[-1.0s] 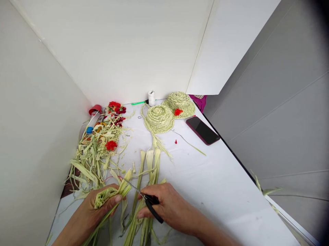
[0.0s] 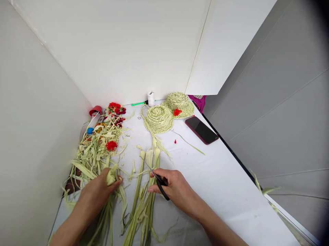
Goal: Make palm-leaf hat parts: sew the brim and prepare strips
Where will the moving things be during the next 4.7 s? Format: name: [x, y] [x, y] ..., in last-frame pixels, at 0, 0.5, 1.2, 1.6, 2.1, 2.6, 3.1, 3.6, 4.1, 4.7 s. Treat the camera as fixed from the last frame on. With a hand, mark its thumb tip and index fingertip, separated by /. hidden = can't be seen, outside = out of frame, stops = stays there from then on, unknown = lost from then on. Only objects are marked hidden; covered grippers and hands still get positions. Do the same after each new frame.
black-handled scissors: [159, 181] [162, 176] [156, 188] [165, 176] [167, 174] [160, 176] [161, 175] [171, 168] [163, 174] [158, 183]
bundle of green palm leaves: [98, 200] [87, 203] stops
long pale palm leaf: [138, 186] [133, 187] [140, 174] [130, 179] [129, 184] [116, 179] [122, 182] hidden hidden hidden
small bunch of pale palm leaves: [149, 183] [149, 183] [149, 183] [149, 183] [149, 183] [149, 183] [149, 183] [149, 183] [145, 192] [138, 199]
right hand: [148, 186]/[152, 185] [152, 178]/[157, 177] [147, 200]/[151, 191] [154, 178]/[159, 178] [156, 175]/[160, 172] [152, 183]/[156, 178] [153, 180]/[156, 174] [161, 168]/[163, 159] [158, 181]/[160, 168] [152, 191]/[157, 182]

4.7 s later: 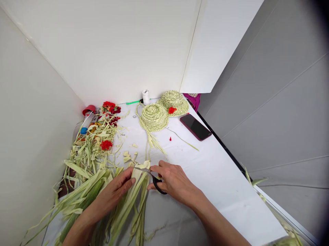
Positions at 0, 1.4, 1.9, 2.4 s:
black-handled scissors: [154, 179] [154, 187] [154, 179] [161, 172]
bundle of green palm leaves: [86, 195] [86, 195] [86, 195] [103, 198]
small bunch of pale palm leaves: [132, 193] [123, 188] [116, 188] [111, 188]
left hand: [136, 179]/[142, 177] [132, 183]/[135, 190] unknown
right hand: [148, 186]/[152, 178] [141, 194]/[152, 194] [144, 184]/[151, 182] [150, 171]/[155, 171]

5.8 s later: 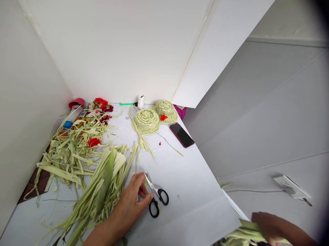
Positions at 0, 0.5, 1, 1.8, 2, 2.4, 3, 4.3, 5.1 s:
black-handled scissors: [155, 194] [155, 194] [155, 194] [155, 194] [155, 194] [155, 194] [159, 201] [173, 190] [172, 194]
thick bundle of pale palm leaves: hidden hidden [166, 208] [116, 185] [115, 186] [119, 186] [70, 184] [124, 180] [130, 181]
short narrow palm leaf piece: hidden hidden hidden [207, 179] [191, 169] [135, 185] hidden hidden hidden
left hand: [151, 194]/[151, 179] [148, 192]/[140, 195] [130, 177]/[140, 172] [123, 177]/[129, 173] [123, 181]/[127, 173] [128, 189]/[130, 175] [77, 194]/[83, 172] [135, 185]/[130, 184] [140, 188]/[136, 189]

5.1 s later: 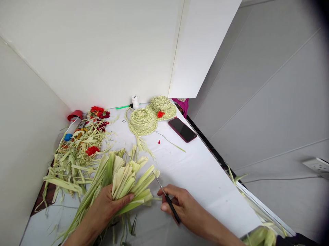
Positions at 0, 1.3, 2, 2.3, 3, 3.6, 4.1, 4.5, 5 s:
black-handled scissors: [167, 197] [171, 198] [168, 201] [163, 203] [163, 206] [164, 213] [171, 209] [172, 185] [165, 203]
thick bundle of pale palm leaves: [125, 186] [135, 200] [126, 194] [125, 194] [132, 199] [133, 199] [131, 203] stops
left hand: [135, 193]/[134, 193] [139, 210]/[145, 201] [133, 196]/[136, 191] [131, 199]/[128, 211] [137, 209]/[135, 211] [140, 210]/[134, 213] [134, 204]/[131, 221] [130, 206]/[138, 199] [135, 202]/[139, 205]
right hand: [161, 206]/[159, 201] [160, 207]/[165, 199] [156, 221]/[158, 201] [153, 229]/[152, 200] [151, 227]/[159, 211] [150, 230]/[161, 216] [160, 237]/[160, 202] [160, 209]/[164, 186] [158, 229]/[150, 199]

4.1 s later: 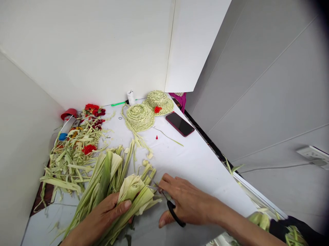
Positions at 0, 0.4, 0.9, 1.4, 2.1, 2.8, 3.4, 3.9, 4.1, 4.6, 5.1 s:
black-handled scissors: [169, 202] [169, 179] [162, 198] [159, 198] [154, 198] [162, 187] [184, 170] stops
bundle of green palm leaves: [99, 184] [99, 184] [99, 184] [99, 184] [99, 184] [99, 184] [99, 184] [92, 193] [107, 186] [87, 207] [87, 207]
thick bundle of pale palm leaves: [131, 198] [130, 200] [131, 198] [132, 200] [134, 199] [140, 207] [128, 188] [116, 190] [123, 188] [107, 198] [107, 198]
left hand: [133, 199]/[131, 215] [129, 201]/[137, 194] [134, 197]/[138, 200] [134, 201]/[133, 215] [136, 201]/[133, 217] [142, 211]/[141, 225] [134, 194]/[139, 174] [93, 173]/[89, 168] [117, 180]/[112, 170] [113, 167]/[109, 164] [108, 167]/[115, 164]
right hand: [159, 229]/[159, 196] [158, 203]/[162, 181] [157, 222]/[149, 193] [151, 219]/[153, 205] [146, 218]/[147, 202] [155, 204]/[158, 190] [190, 175]/[184, 172] [138, 190]/[136, 162] [149, 164]/[142, 151] [113, 152]/[114, 155] [106, 163]/[110, 158]

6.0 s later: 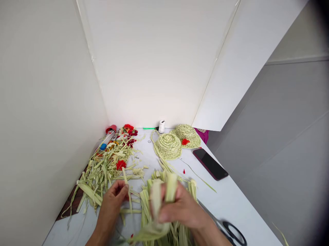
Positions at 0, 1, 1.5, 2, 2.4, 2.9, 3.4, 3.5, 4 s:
handful of palm leaf strips: [163, 202] [142, 191] [144, 196] [185, 206] [147, 190] [141, 189] [219, 203] [223, 198] [146, 184]
thin palm leaf strips: hidden [127, 190] [120, 191] [121, 185] [128, 188] [125, 186] [115, 188] [118, 188] [124, 186]
right hand: [161, 213]/[159, 215] [139, 189]/[141, 195] [134, 203]/[142, 207] [170, 193]/[167, 210] [138, 185]/[141, 190] [137, 188]/[136, 189] [221, 221]/[201, 228] [214, 204]/[198, 217] [140, 188]/[143, 194]

